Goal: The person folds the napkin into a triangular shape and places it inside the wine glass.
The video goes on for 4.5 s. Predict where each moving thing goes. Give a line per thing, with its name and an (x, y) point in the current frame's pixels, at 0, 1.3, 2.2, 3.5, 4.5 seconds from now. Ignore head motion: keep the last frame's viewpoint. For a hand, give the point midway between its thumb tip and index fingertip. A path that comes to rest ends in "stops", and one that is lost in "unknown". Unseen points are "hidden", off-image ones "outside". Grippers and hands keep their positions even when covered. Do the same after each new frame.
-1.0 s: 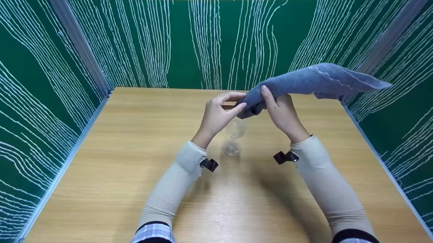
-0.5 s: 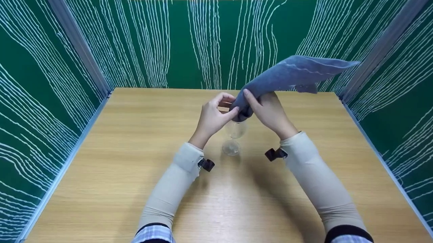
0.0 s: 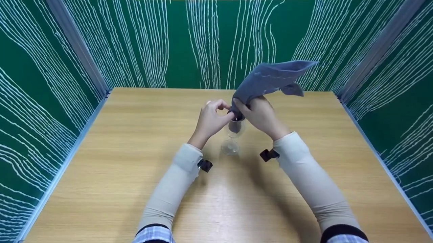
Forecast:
blue-gray cloth napkin: (262, 82) (242, 102) (230, 110) (234, 113) (235, 114)
left hand: (241, 110) (238, 104) (232, 114) (241, 112) (233, 111)
right hand: (245, 99) (250, 106) (259, 121) (254, 115) (259, 113)

